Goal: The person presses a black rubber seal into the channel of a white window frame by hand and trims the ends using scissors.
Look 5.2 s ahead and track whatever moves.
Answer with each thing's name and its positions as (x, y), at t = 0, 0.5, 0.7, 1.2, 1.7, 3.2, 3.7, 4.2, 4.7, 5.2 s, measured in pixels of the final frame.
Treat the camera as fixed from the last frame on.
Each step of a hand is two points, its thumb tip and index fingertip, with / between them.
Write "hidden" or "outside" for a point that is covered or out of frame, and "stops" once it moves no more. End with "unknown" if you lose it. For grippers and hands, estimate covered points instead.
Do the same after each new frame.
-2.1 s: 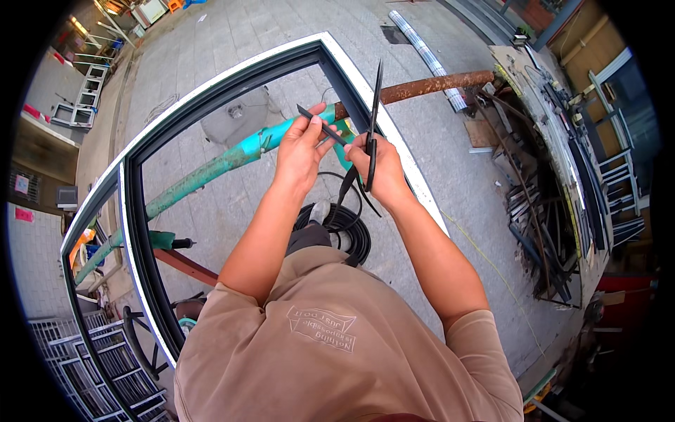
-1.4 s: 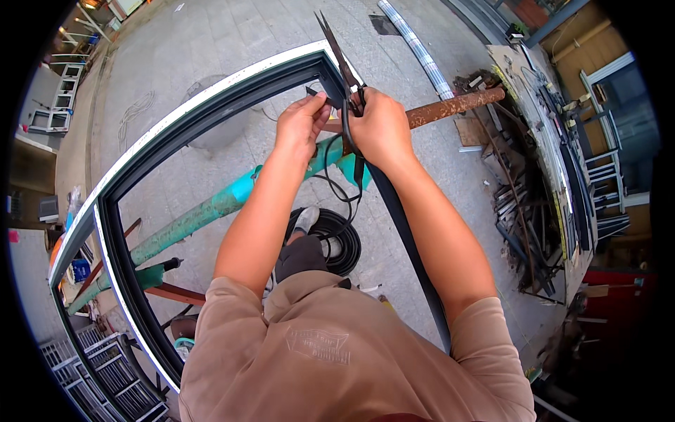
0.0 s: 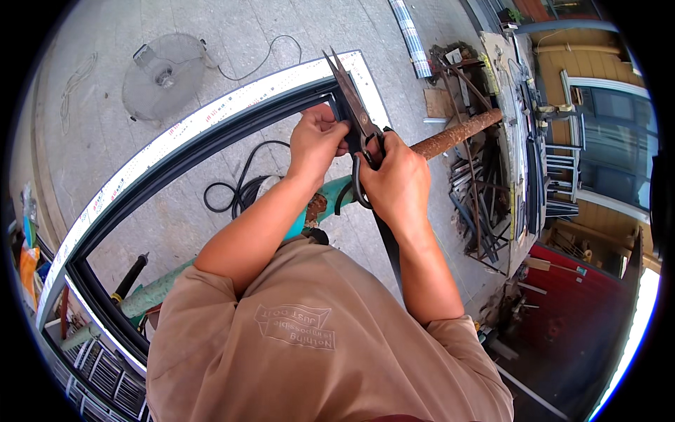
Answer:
large black-handled scissors: (364, 122) (362, 125) (364, 125) (370, 118) (362, 113) (363, 117) (352, 116) (354, 113) (328, 164) (347, 216)
black rubber seal strip: (349, 135) (346, 131) (347, 131) (349, 133) (347, 133) (345, 131) (342, 135) (341, 138) (337, 146) (336, 154)
left hand: (345, 122)/(336, 123) (342, 130)/(332, 121) (342, 126)/(335, 119) (339, 114)/(337, 116) (337, 110)/(339, 115) (336, 102)/(341, 118) (335, 108)/(340, 121) (338, 111)/(339, 125) (331, 106)/(329, 125) (331, 103)/(328, 117)
right hand: (366, 159)/(378, 156) (363, 160)/(377, 158) (362, 160)/(379, 158) (359, 148)/(378, 150) (362, 150)/(373, 145) (362, 155)/(374, 149) (358, 152)/(370, 148) (359, 149)/(370, 147) (337, 201)/(351, 192) (339, 237)/(357, 236)

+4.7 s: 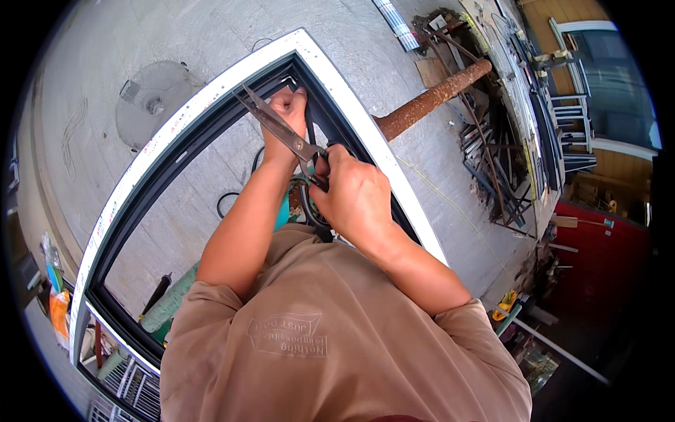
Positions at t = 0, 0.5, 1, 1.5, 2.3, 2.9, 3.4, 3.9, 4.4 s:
large black-handled scissors: (301, 147) (335, 197) (336, 208) (344, 187) (347, 248) (373, 279) (390, 313) (390, 291) (369, 257)
black rubber seal strip: (311, 129) (311, 136) (313, 143) (319, 146) (322, 156) (312, 199) (316, 220) (338, 216) (315, 179)
left hand: (301, 91)/(304, 110) (298, 88)/(301, 103) (296, 88)/(296, 105) (300, 88)/(299, 104) (299, 77)/(293, 90) (231, 45)/(234, 45) (203, 34)/(212, 28) (246, 37)/(248, 42) (280, 61)/(274, 71)
right hand: (318, 183)/(330, 171) (330, 220)/(350, 216) (338, 237)/(350, 233) (322, 202)/(332, 201) (351, 268)/(357, 261) (379, 296)/(383, 290) (390, 327)/(391, 324) (390, 307)/(392, 306) (366, 268)/(373, 264)

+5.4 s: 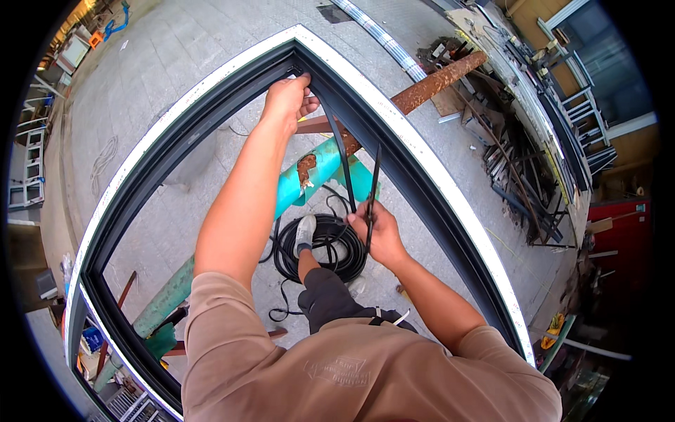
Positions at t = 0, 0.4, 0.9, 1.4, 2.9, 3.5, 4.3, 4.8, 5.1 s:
large black-handled scissors: (371, 206) (437, 219) (430, 129) (400, 127) (423, 112) (413, 110) stops
black rubber seal strip: (342, 150) (367, 187) (360, 146) (358, 153) (365, 156) (368, 162) stops
left hand: (308, 74)/(307, 85) (307, 75)/(303, 88) (295, 77)/(292, 88) (294, 79)/(292, 90) (304, 75)/(306, 89) (285, 84)/(276, 66) (274, 77)/(262, 66) (273, 87)/(266, 64) (277, 90)/(265, 67)
right hand: (351, 219)/(359, 220) (400, 250)/(408, 247) (412, 153)/(409, 147) (403, 160)/(409, 146) (413, 145)/(419, 136) (409, 140)/(419, 136) stops

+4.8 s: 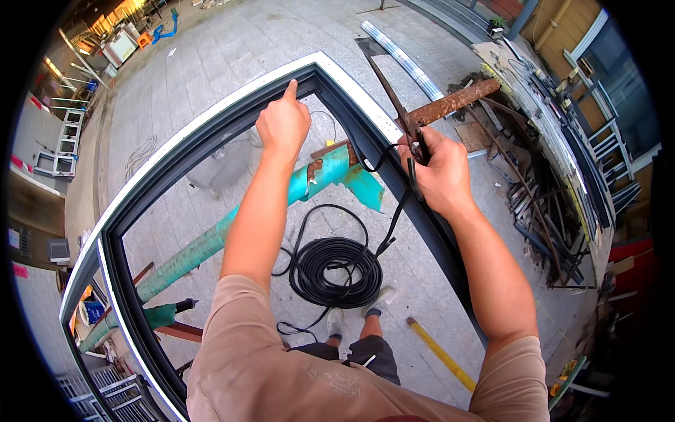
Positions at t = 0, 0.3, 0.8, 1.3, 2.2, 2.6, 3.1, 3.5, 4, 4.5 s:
left hand: (297, 104)/(293, 84) (300, 106)/(292, 86) (307, 95)/(297, 90) (317, 114)/(314, 111) (322, 99)/(312, 98) (322, 97)/(311, 97) (320, 106)/(322, 119) (333, 111)/(334, 117) stops

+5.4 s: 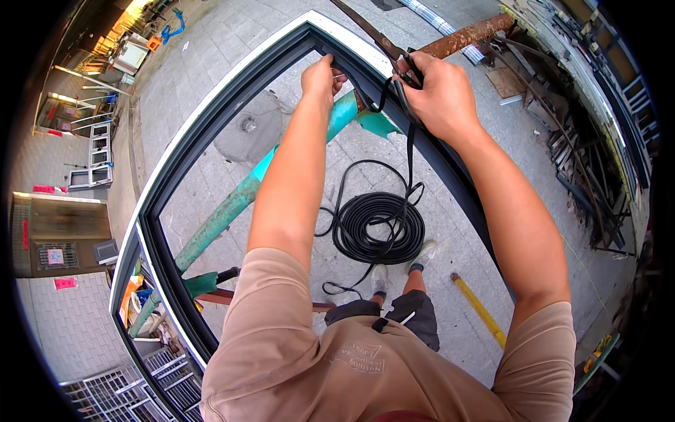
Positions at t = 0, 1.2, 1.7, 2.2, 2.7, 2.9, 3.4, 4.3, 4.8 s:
large black-handled scissors: (393, 52) (395, 47) (396, 44) (417, 46) (421, 46) (416, 44) (416, 43) (391, 45) (389, 44)
black rubber seal strip: (374, 110) (380, 107) (372, 103) (385, 99) (388, 98) (385, 99) (386, 101) (376, 103) (379, 104)
left hand: (328, 56)/(338, 66) (318, 69)/(314, 64) (346, 71)/(348, 76) (355, 70)/(351, 74) (350, 64)/(352, 70) (350, 67)/(349, 73) (362, 70)/(353, 70) (359, 81)/(358, 79) (358, 84)/(356, 78)
right hand: (398, 77)/(408, 71) (401, 79)/(410, 73) (397, 72)/(408, 65) (404, 68)/(410, 57) (408, 68)/(415, 59) (406, 69)/(412, 60) (406, 68)/(413, 60) (396, 74)/(406, 67) (398, 76)/(404, 65)

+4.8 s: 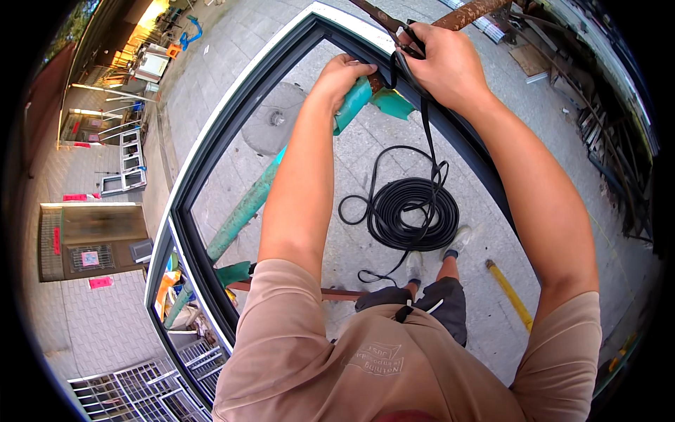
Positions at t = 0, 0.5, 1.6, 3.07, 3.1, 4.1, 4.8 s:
large black-handled scissors: (388, 23) (384, 22) (389, 24) hidden hidden (364, 52) (467, 167)
black rubber seal strip: (391, 84) (390, 84) (392, 81) (418, 115) (420, 116) (393, 106) (419, 125)
left hand: (370, 68)/(369, 62) (375, 72)/(371, 64) (378, 78)/(367, 66) (363, 84)/(362, 70) (364, 83)/(362, 69) (363, 91)/(361, 78) (369, 86)/(366, 66)
right hand: (402, 53)/(408, 43) (401, 55)/(407, 43) (403, 54)/(406, 41) (394, 54)/(402, 50) (396, 53)/(403, 49) (389, 77)/(402, 69) (461, 209)/(473, 199)

